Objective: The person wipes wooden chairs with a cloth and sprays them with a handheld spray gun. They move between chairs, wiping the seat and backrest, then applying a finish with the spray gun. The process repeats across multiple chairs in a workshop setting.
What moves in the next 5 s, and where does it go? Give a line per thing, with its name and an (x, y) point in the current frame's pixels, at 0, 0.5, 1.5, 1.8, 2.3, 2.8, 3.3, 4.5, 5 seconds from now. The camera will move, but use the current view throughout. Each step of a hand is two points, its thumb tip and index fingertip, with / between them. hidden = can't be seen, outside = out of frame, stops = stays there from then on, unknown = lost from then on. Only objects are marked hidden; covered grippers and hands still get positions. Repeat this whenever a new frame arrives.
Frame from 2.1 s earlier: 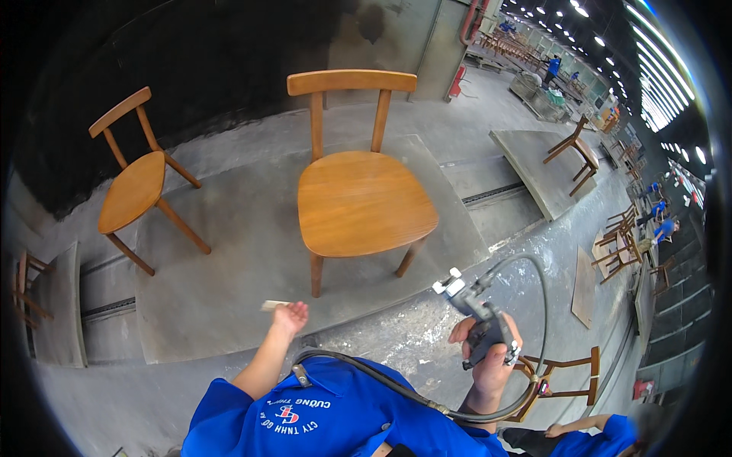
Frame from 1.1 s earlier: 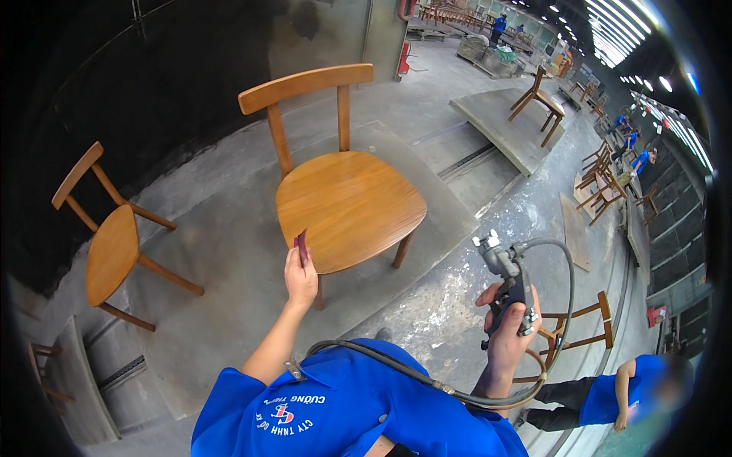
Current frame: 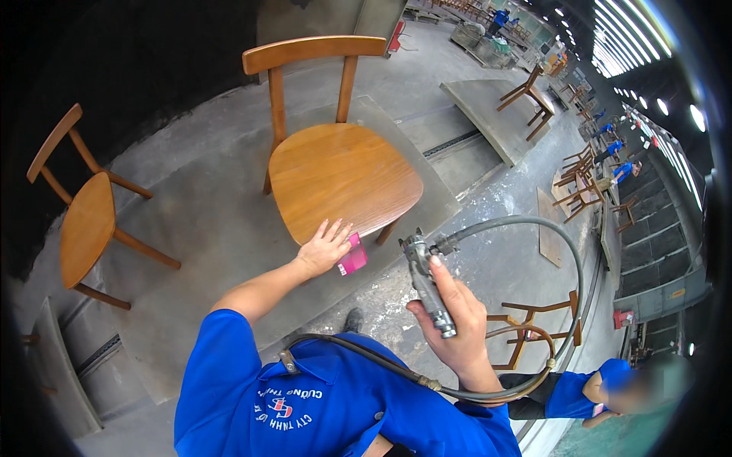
metal spray gun with hose: (427, 283) (390, 248) (348, 283) (349, 208) outside (267, 158) (304, 322) (500, 308) (552, 268)
folded pink and beige sandpaper: (351, 257) (392, 211) (283, 308) (282, 303) (230, 311) (185, 331) (186, 355) (454, 315) (505, 287)
wooden chair: (342, 181) (359, 163) (370, 150) stops
left hand: (342, 252)/(349, 240) (385, 231)/(393, 211) (286, 317)/(300, 323) (282, 314)/(307, 320) (240, 322)/(283, 324) (191, 342)/(222, 352) (194, 365)/(209, 381) (461, 323)/(450, 340) (513, 292)/(505, 310)
right hand: (408, 306)/(434, 258) (388, 276)/(388, 227) (351, 311)/(337, 257) (318, 293)/(325, 133) outside (239, 193)/(257, 120) (296, 329)/(299, 313) (510, 295)/(495, 305) (555, 270)/(545, 264)

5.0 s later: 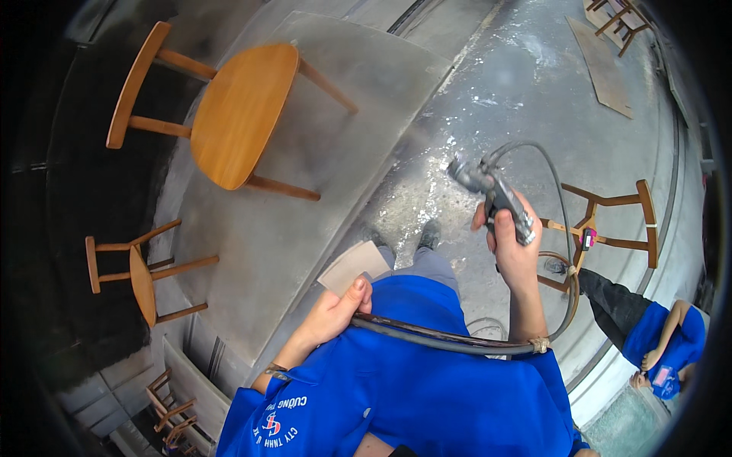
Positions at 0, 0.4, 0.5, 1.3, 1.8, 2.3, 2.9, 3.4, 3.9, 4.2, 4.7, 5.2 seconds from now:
metal spray gun with hose: (496, 197) (494, 188) (503, 182) (536, 207) (544, 199) (541, 199) (528, 210) (573, 228) (577, 243) (578, 244) (575, 250) (574, 251)
folded pink and beige sandpaper: (353, 267) (358, 211) (370, 167) (404, 134) (415, 137) (416, 137) (417, 142) (526, 226) (543, 249) (541, 256) (538, 262) (540, 265)
left hand: (361, 279)/(365, 302) (361, 222)/(361, 246) (378, 186)/(384, 186) (407, 153)/(409, 160) (417, 157)/(414, 172) (417, 156)/(413, 171) (421, 152)/(414, 175) (531, 235)/(523, 255) (549, 259)/(542, 274) (546, 264)/(541, 278) (545, 272)/(540, 286) (546, 276)/(541, 290)
right hand: (495, 209)/(483, 186) (486, 178)/(485, 182) (498, 177)/(487, 186) (533, 202)/(522, 205) (540, 195)/(530, 196) (538, 196)/(529, 196) (524, 207)/(520, 204) (579, 226)/(561, 231) (587, 239)/(566, 244) (586, 239)/(568, 246) (585, 244)/(567, 252) (584, 246)/(565, 251)

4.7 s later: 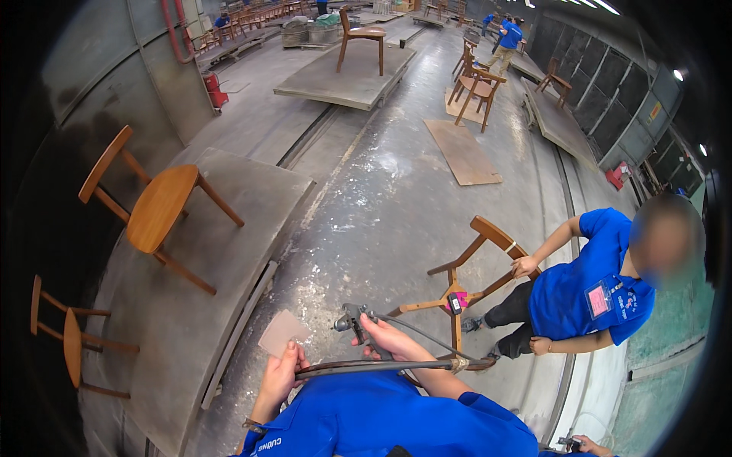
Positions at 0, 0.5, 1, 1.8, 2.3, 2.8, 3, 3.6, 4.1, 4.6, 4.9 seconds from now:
metal spray gun with hose: (358, 323) (357, 324) (340, 329) (262, 313) (198, 275) (162, 324) (151, 347) (160, 410) (119, 397) (116, 414) (112, 412)
folded pink and beige sandpaper: (282, 334) (286, 336) (278, 344) (199, 359) (141, 313) (115, 297) (105, 308) (96, 372) (96, 379) (92, 352) (107, 382)
wooden chair: (73, 347) (73, 347) (73, 347) (73, 347) (73, 347) (73, 347) (73, 347) (73, 347) (73, 347) (66, 327) (66, 348)
left hand: (290, 341)/(302, 357) (293, 344)/(305, 360) (285, 354)/(301, 368) (203, 365)/(217, 379) (147, 316)/(159, 325) (119, 300)/(129, 312) (108, 311)/(118, 324) (97, 377)/(108, 382) (93, 372)/(100, 368) (88, 345)/(95, 342) (98, 364)/(103, 359)
right hand: (362, 314)/(355, 328) (361, 316)/(353, 329) (344, 318)/(338, 336) (262, 300)/(260, 319) (192, 277)/(205, 301) (155, 328)/(168, 346) (144, 349)/(157, 366) (155, 405)/(164, 411) (113, 392)/(123, 397) (110, 410)/(120, 414) (105, 409)/(117, 410)

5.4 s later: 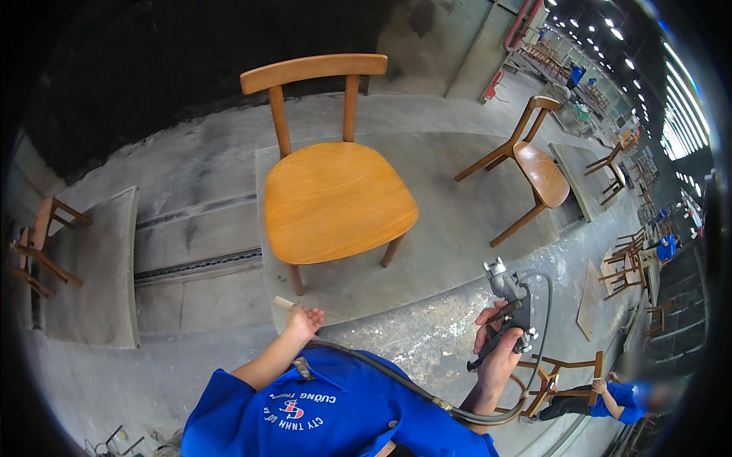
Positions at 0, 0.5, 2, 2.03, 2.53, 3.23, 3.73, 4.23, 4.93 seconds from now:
metal spray gun with hose: (508, 311) (493, 317) (439, 407) (441, 405) (436, 390) (466, 398) (507, 381) (525, 333) (538, 369)
folded pink and beige sandpaper: (284, 303) (239, 266) (324, 180) (322, 167) (339, 211) (269, 118) (268, 172) (316, 177) (404, 230)
wooden chair: (339, 201) (339, 201) (339, 201) (339, 201) (339, 201) (339, 201) (339, 201) (419, 189) (468, 203)
left hand: (295, 303)/(305, 306) (249, 266)/(258, 268) (311, 181)/(324, 165) (309, 175)/(320, 156) (334, 226)/(331, 206) (284, 129)/(297, 129) (281, 179)/(284, 181) (327, 183)/(330, 187) (419, 228)/(416, 227)
right hand: (519, 332)/(496, 305) (495, 362)/(481, 315) (451, 405)/(432, 402) (449, 405)/(430, 405) (439, 389)/(420, 392) (469, 399)/(455, 402) (509, 380)/(499, 385) (530, 330)/(513, 337) (547, 369)/(529, 366)

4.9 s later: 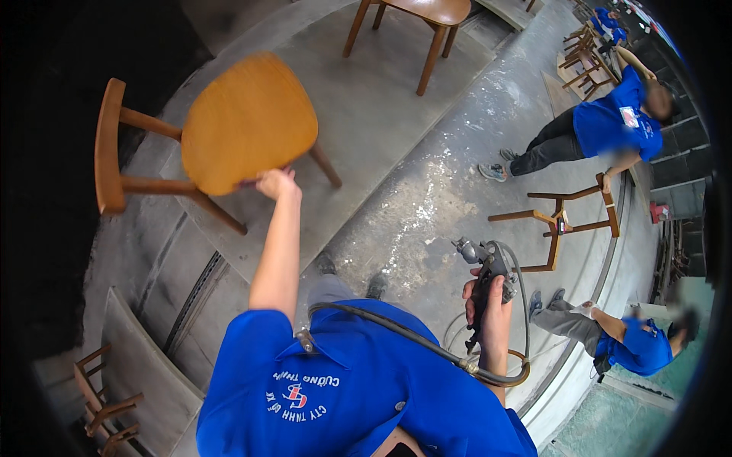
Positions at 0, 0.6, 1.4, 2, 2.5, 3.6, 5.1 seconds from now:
metal spray gun with hose: (488, 278) (522, 297) (500, 288) (527, 277) (485, 288) (518, 293) (515, 291)
folded pink and beige sandpaper: (248, 183) (264, 303) (276, 326) (150, 274) (133, 59) (160, 71) (215, 17)
wooden chair: (249, 122) (268, 92) (268, 92) (268, 92) (265, 76) (293, 81) (288, 75)
left hand: (258, 170)/(263, 166) (271, 303)/(272, 308) (281, 329)/(290, 330) (151, 271)/(160, 263) (140, 61)/(156, 57) (171, 75)/(162, 58) (222, 31)/(219, 35)
right hand: (501, 276)/(475, 274) (534, 298)/(509, 290) (522, 297)/(484, 290) (539, 314)/(514, 273) (503, 303)/(471, 282) (519, 305)/(499, 278) (519, 290)/(504, 284)

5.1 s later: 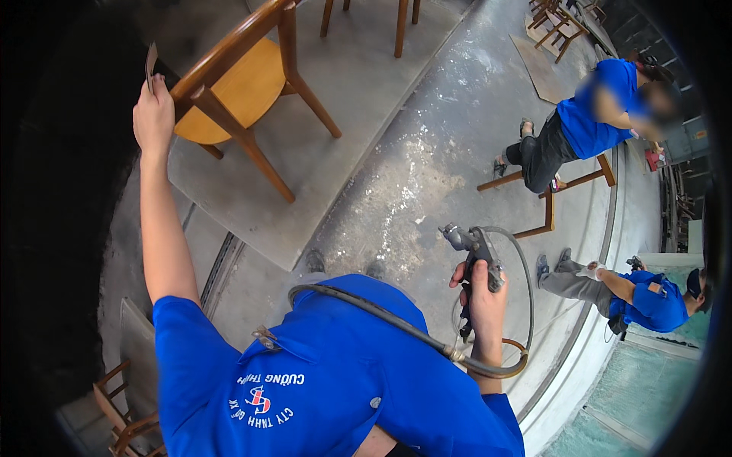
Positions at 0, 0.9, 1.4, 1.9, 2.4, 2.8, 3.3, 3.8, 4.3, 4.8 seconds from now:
metal spray gun with hose: (476, 258) (609, 211) (642, 218) (598, 197) (690, 164) (580, 234) (502, 245) (478, 223) (430, 208) (387, 147)
folded pink and beige sandpaper: (151, 65) (376, 138) (453, 206) (479, 211) (472, 178) (331, 23) (115, 13) (151, 170) (202, 148) (215, 137)
wooden chair: (234, 91) (224, 119) (247, 110) (262, 102) (258, 96) (220, 112) (226, 88) (226, 88) (226, 85) (257, 79)
left hand: (158, 76)/(160, 78) (342, 145)/(332, 120) (430, 200)/(437, 180) (454, 209)/(458, 192) (449, 173)/(446, 167) (317, 33)/(315, 20) outside (159, 164)/(168, 158) (210, 138)/(222, 128) (223, 120)/(236, 109)
right hand: (478, 257)/(465, 252) (641, 430)/(590, 117) (698, 270)/(613, 209) (648, 192)/(569, 201) unknown

